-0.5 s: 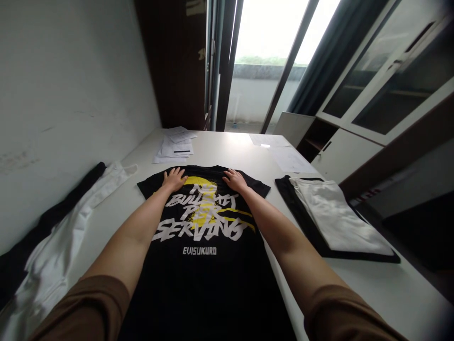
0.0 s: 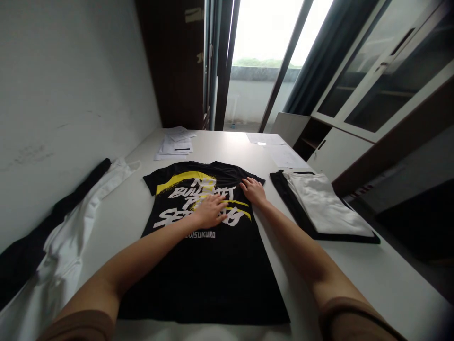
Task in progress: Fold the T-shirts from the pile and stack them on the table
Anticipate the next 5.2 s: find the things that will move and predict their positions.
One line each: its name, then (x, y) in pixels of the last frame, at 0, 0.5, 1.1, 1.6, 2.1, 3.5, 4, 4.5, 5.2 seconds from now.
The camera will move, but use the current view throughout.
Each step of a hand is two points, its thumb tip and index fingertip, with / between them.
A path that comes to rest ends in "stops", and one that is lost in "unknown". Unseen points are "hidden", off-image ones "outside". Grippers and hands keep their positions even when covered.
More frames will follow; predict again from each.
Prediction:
black T-shirt with yellow and white print: (202, 233) (205, 232) (205, 235) (204, 235) (195, 238) (191, 234) (191, 233) (191, 235) (202, 246)
left hand: (228, 216)/(229, 205) (275, 313)/(279, 275) (270, 300)/(284, 279) (283, 308)/(282, 305) (218, 285)/(219, 289) (222, 310)/(217, 303) (234, 323)/(228, 308) (233, 329)/(245, 300) (196, 248)/(200, 233)
right hand: (241, 185)/(242, 180) (258, 184)/(265, 181) (258, 182)/(255, 174) (242, 162)/(240, 156) (211, 156)/(210, 154) (220, 172)/(223, 168) (222, 165)/(222, 165) (207, 179)/(207, 175) (190, 188)/(187, 181)

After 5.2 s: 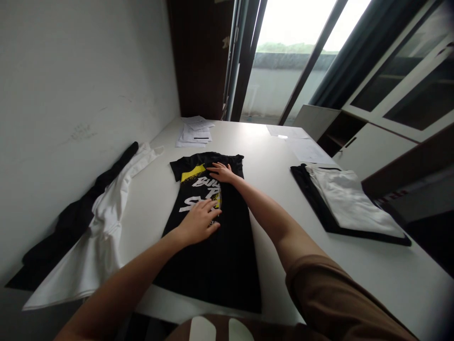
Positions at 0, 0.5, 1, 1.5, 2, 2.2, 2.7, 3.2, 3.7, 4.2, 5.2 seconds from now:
black T-shirt with yellow and white print: (221, 227) (212, 217) (211, 225) (214, 221) (229, 214) stops
left hand: (218, 226)/(222, 214) (187, 202)/(185, 192) (199, 216)/(202, 207) (199, 222)/(208, 215) (222, 264)/(240, 251) (230, 271)/(246, 257) (232, 269)/(248, 259) (237, 282)/(244, 270) (236, 279)/(243, 270) (234, 278)/(241, 272) (232, 277)/(236, 280)
right hand: (210, 175)/(207, 169) (207, 161)/(209, 158) (173, 167)/(181, 161) unknown

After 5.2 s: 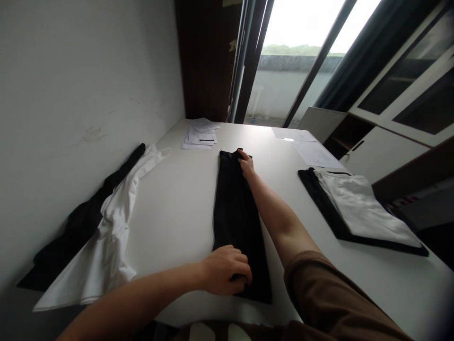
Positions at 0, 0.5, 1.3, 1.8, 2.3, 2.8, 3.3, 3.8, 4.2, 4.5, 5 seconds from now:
black T-shirt with yellow and white print: (237, 216) (237, 216) (242, 221) stops
left hand: (242, 284)/(247, 287) (255, 305)/(263, 265) (242, 277)/(253, 251) (255, 298)/(266, 267) (233, 271)/(234, 259) (236, 285)/(231, 286) (247, 232)/(251, 220) (246, 238)/(250, 218) (243, 235)/(248, 217) (238, 230)/(246, 217) (237, 228)/(246, 218)
right hand: (238, 159)/(238, 152) (224, 169)/(227, 162) (223, 189)/(221, 180) (228, 189)/(226, 180) unknown

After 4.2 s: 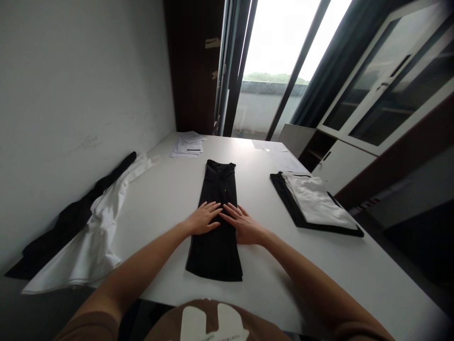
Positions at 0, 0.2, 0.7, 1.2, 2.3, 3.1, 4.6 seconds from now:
black T-shirt with yellow and white print: (219, 218) (219, 218) (218, 215) (227, 197) (216, 205) (215, 231) (216, 231)
left hand: (219, 224)/(224, 210) (215, 221)/(223, 210) (215, 218)/(223, 210) (209, 213)/(217, 214) (203, 192)/(216, 199) (208, 196)/(219, 203) (209, 202)/(212, 193)
right hand: (234, 237)/(221, 212) (222, 248)/(206, 240) (220, 253)/(208, 247) (240, 199)/(236, 198) (233, 208)/(220, 220) (236, 202)/(226, 209) (242, 196)/(236, 193)

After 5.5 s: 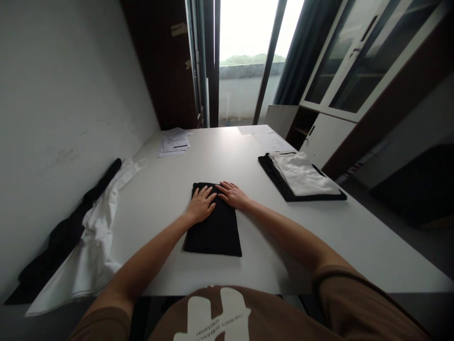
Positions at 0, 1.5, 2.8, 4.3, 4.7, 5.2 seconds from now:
black T-shirt with yellow and white print: (214, 222) (214, 219) (226, 206) (222, 200) stops
left hand: (215, 204)/(217, 193) (230, 210)/(228, 195) (234, 215)/(236, 201) (248, 233)/(255, 220) (250, 244)/(257, 226) (253, 240)/(262, 233)
right hand: (219, 195)/(216, 186) (228, 187)/(230, 183) (239, 179)/(240, 181) (234, 179)/(236, 170) (227, 187)/(221, 182) (229, 184)/(220, 179)

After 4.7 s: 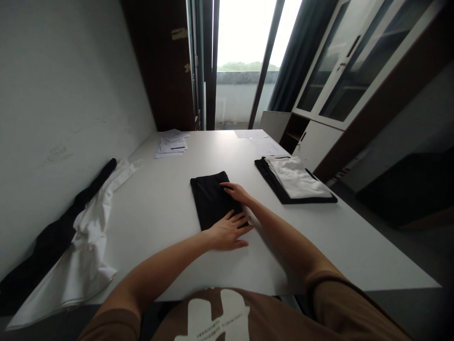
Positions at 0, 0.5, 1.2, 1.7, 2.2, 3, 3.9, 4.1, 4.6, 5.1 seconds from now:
black T-shirt with yellow and white print: (216, 200) (219, 201) (295, 156) (295, 166) (292, 178) (299, 177) stops
white T-shirt: (88, 241) (88, 241) (88, 241) (88, 241) (88, 241) (93, 224) (195, 198) (217, 211) (225, 214) (230, 213)
left hand: (249, 246)/(255, 228) (252, 242)/(261, 235) (244, 222)/(249, 218) (243, 221)/(247, 218) (243, 223)/(246, 219) (127, 200)/(123, 193) (223, 194)/(225, 195) (255, 215)/(255, 217) (210, 187)/(205, 177) (211, 182)/(211, 185)
right hand: (225, 189)/(219, 184) (227, 186)/(219, 181) (290, 136)/(288, 130) (303, 156)/(303, 150) (282, 174)/(282, 169) (269, 175)/(267, 173) (231, 180)/(229, 183) (233, 181)/(232, 184) (228, 187)/(225, 176) (221, 185)/(219, 183)

